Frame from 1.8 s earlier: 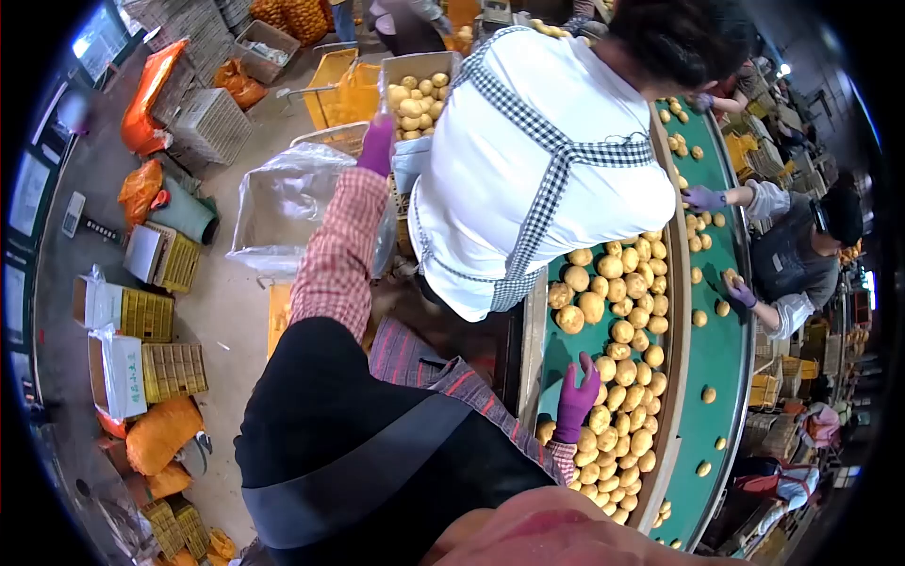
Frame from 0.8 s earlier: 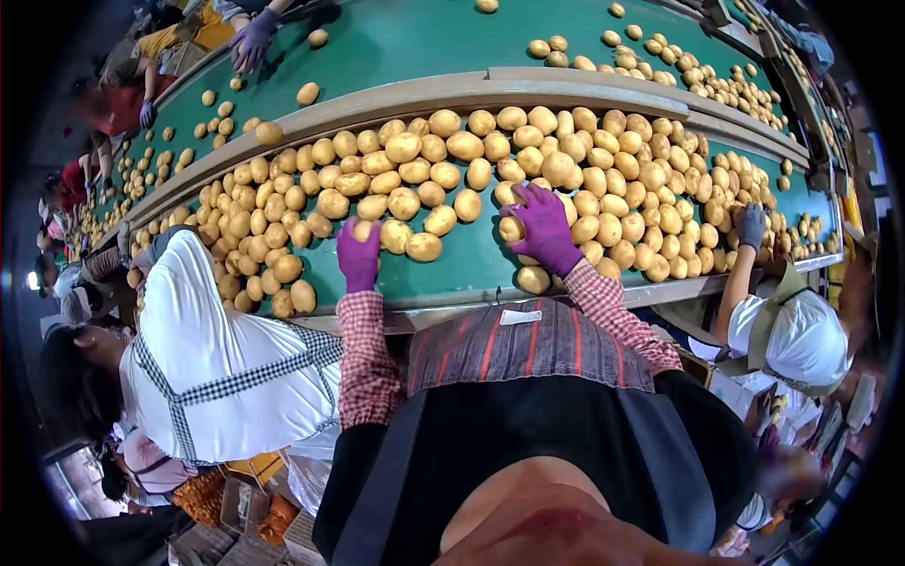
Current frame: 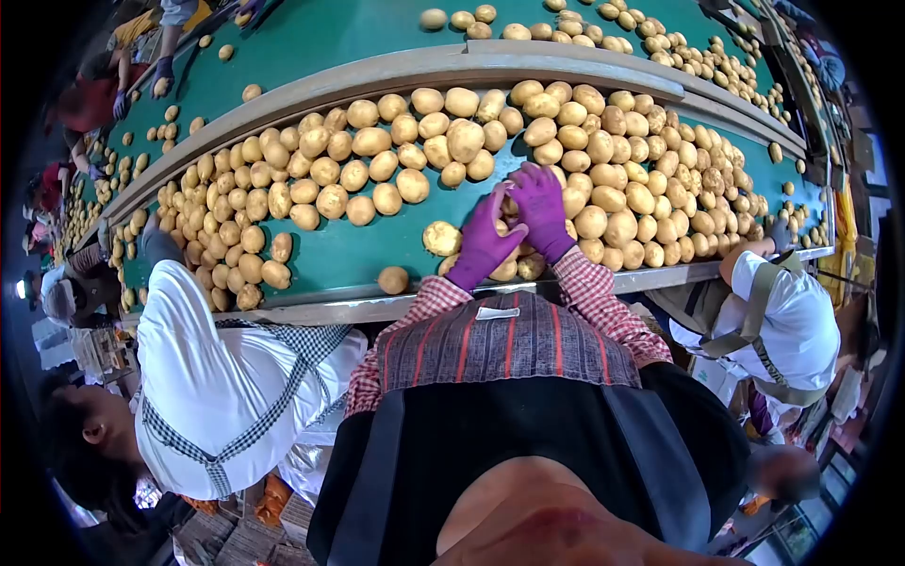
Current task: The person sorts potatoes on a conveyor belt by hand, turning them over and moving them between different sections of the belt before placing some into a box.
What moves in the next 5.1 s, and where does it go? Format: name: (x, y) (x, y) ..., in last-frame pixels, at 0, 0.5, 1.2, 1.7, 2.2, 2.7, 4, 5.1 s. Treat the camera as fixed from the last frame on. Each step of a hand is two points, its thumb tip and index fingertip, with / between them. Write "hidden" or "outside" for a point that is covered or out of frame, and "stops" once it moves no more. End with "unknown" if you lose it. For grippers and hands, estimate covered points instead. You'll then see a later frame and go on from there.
left hand: (528, 231)/(506, 184) (407, 172)/(383, 154) (556, 210)/(545, 179) (575, 196)/(569, 184) (642, 210)/(636, 186) (596, 187)/(612, 178) (684, 239)/(673, 209) (679, 217)/(666, 202)
right hand: (508, 206)/(506, 186) (570, 187)/(570, 161) (598, 223)/(603, 197) (639, 203)/(656, 180) (656, 181)/(665, 162) (715, 183)/(721, 172) (726, 216)/(732, 202) (759, 201)/(766, 194)

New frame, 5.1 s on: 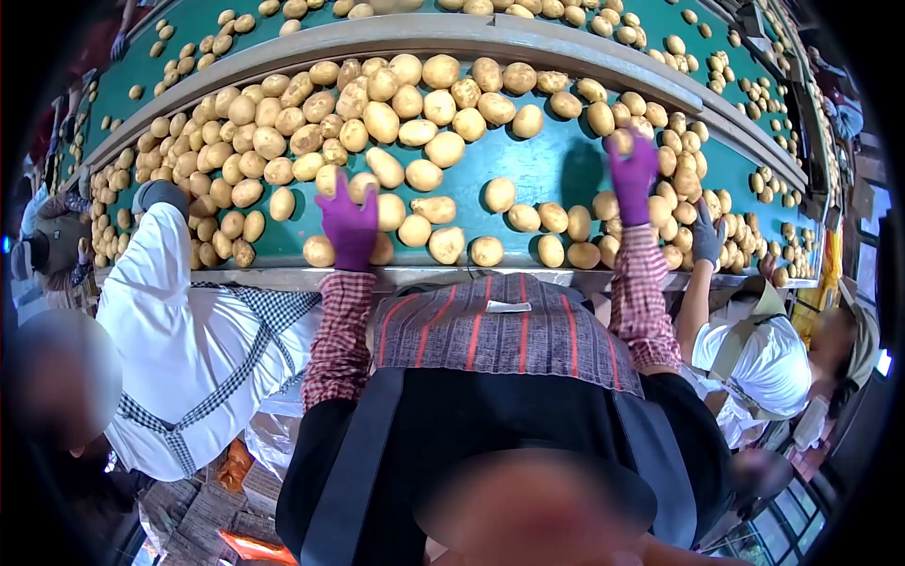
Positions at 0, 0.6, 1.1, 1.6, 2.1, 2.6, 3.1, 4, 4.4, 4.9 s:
round yellow potato: hidden (443, 173) (562, 170) (408, 464) (373, 517) hidden hidden hidden hidden hidden
left hand: (376, 190)/(341, 173) (459, 186)/(430, 151) (560, 201)/(537, 145) (457, 496)/(385, 534) (301, 497)/(293, 531) (470, 166)/(444, 165) (596, 167)/(576, 132) (575, 123)/(547, 120) (603, 145)/(590, 136) (711, 262)/(714, 241)
right hand: (606, 140)/(624, 126) (467, 195)/(464, 163) (590, 172)/(568, 136) (548, 182)/(527, 168) (520, 222)/(507, 198) (584, 252)/(590, 208) (642, 246)/(648, 224) (718, 209)/(720, 198) (654, 192)/(660, 170) (731, 231)/(734, 223)

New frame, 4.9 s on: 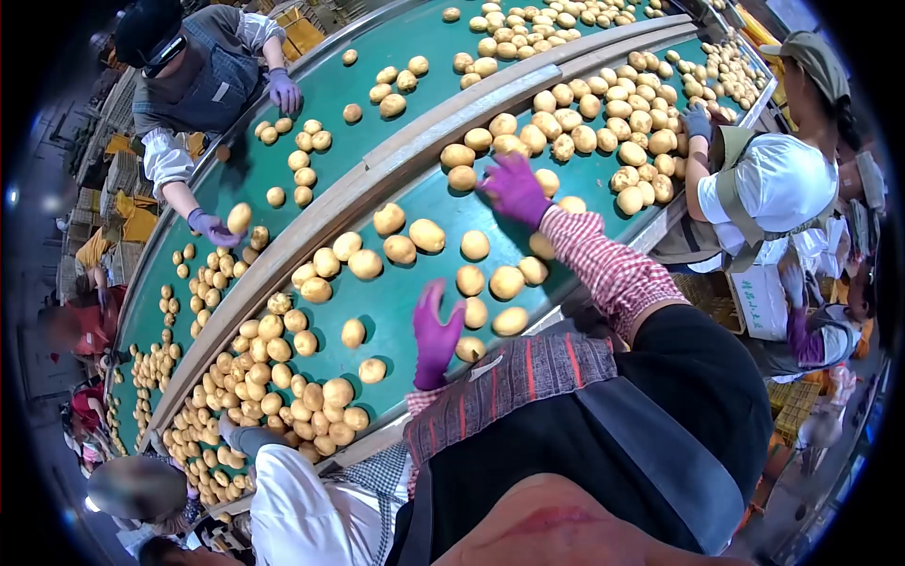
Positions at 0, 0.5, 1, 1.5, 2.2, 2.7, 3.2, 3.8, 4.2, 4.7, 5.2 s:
left hand: (457, 307)/(436, 283) (459, 308)/(433, 302) (460, 279)/(429, 280) (551, 245)/(527, 230) (634, 201)/(619, 193) (569, 197)/(541, 191) (615, 172)/(593, 177) (686, 136)/(671, 132) (691, 130)/(683, 118) (686, 147)/(665, 132) (697, 116)/(686, 109)
right hand: (489, 198)/(481, 187) (515, 261)/(500, 245) (573, 240)/(560, 219) (601, 192)/(592, 167) (527, 174)/(510, 168) (572, 152)/(554, 127) (630, 142)/(618, 126) (666, 134)/(657, 120) (698, 107)/(694, 95) (705, 126)/(695, 117) (705, 95)/(700, 87)

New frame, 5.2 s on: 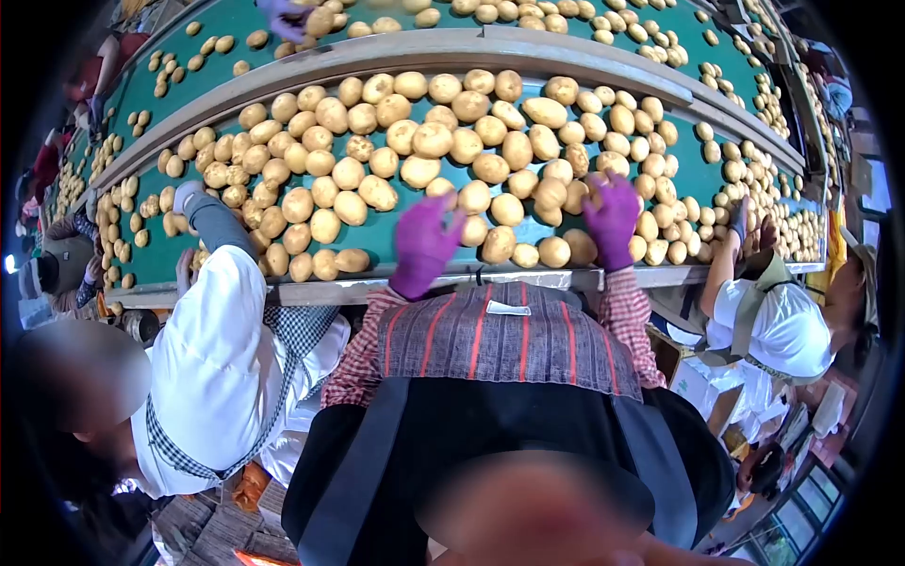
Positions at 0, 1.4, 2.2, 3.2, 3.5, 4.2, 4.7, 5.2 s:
yellow potato: hidden (582, 160) (514, 451) hidden hidden hidden hidden hidden
left hand: (463, 216)/(451, 194) (596, 166)/(579, 144) (517, 447)/(492, 453) (618, 254)/(607, 245) (612, 184)/(588, 168) (709, 212)/(700, 196) (730, 225)/(730, 202) (708, 231)/(698, 213)
right hand: (585, 196)/(588, 179) (698, 197)/(703, 184) (614, 208)/(609, 187) (653, 212)/(654, 205) (705, 189)/(707, 183) (713, 201)/(710, 187) (751, 201)/(751, 189) (741, 251)/(742, 237)

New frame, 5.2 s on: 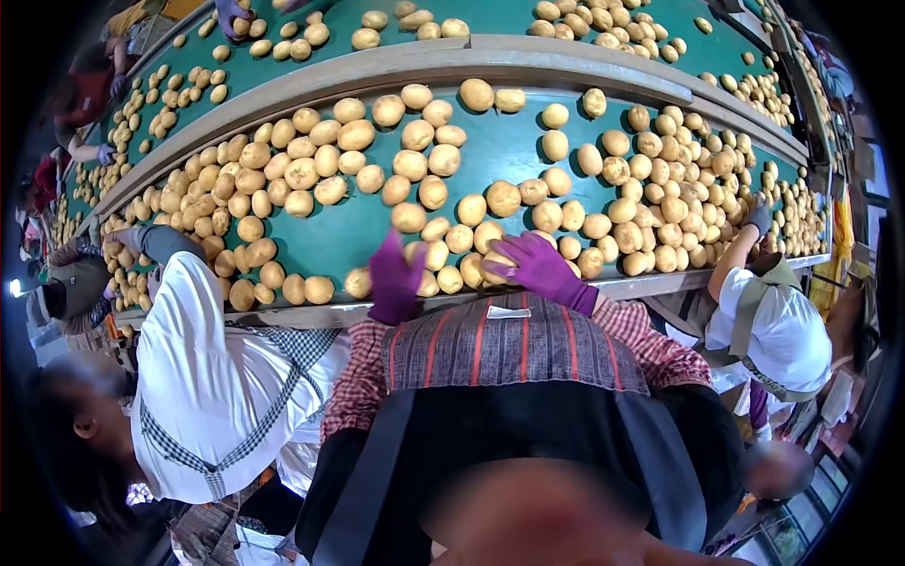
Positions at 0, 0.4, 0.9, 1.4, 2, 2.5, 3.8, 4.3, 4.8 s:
oval yellow potato: hidden hidden (630, 149) (586, 134) (591, 241) (695, 247) hidden hidden hidden
small yellow potato: hidden hidden hidden hidden (618, 151) (718, 104) hidden hidden hidden
left hand: (427, 253)/(402, 231) (542, 261)/(529, 220) (514, 208)/(490, 188) (566, 215)/(547, 190) (578, 219)/(579, 205) (706, 259)/(689, 220) (688, 260)/(677, 252) (712, 216)/(694, 205) (699, 175)/(691, 163)
right hand: (511, 272)/(496, 248) (564, 251)/(561, 217) (628, 162)/(634, 145) (592, 138)/(581, 111) (624, 141)/(598, 140) (726, 123)/(697, 117) (673, 246)/(668, 224) (727, 222)/(728, 207) (783, 210)/(786, 207)

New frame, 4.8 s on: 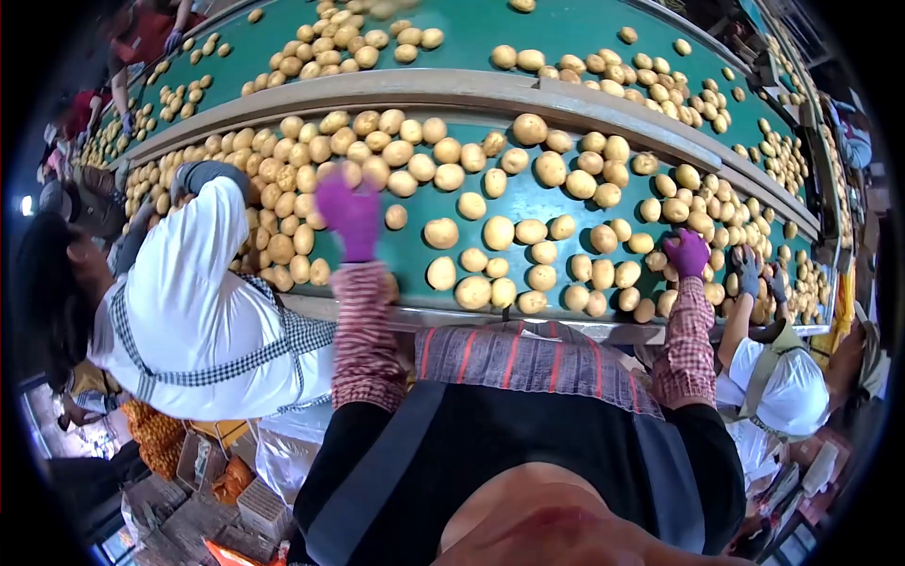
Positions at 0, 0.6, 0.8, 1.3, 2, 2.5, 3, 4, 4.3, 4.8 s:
left hand: (375, 181)/(352, 170) (443, 194)/(433, 194) (470, 221)/(452, 220) (446, 340)/(451, 303) (522, 382)/(507, 369) (507, 186)/(475, 188) (595, 199)/(575, 188) (622, 225)/(603, 211) (660, 242)/(646, 235) (694, 229)/(689, 203)
right hand: (662, 235)/(671, 231) (479, 167)/(467, 149) (531, 190)/(534, 180) (605, 231)/(611, 194) (549, 262)/(545, 229) (687, 263)/(690, 256) (661, 285)/(663, 259) (743, 248)/(753, 236) (695, 235)/(698, 213) (752, 243)/(758, 238)

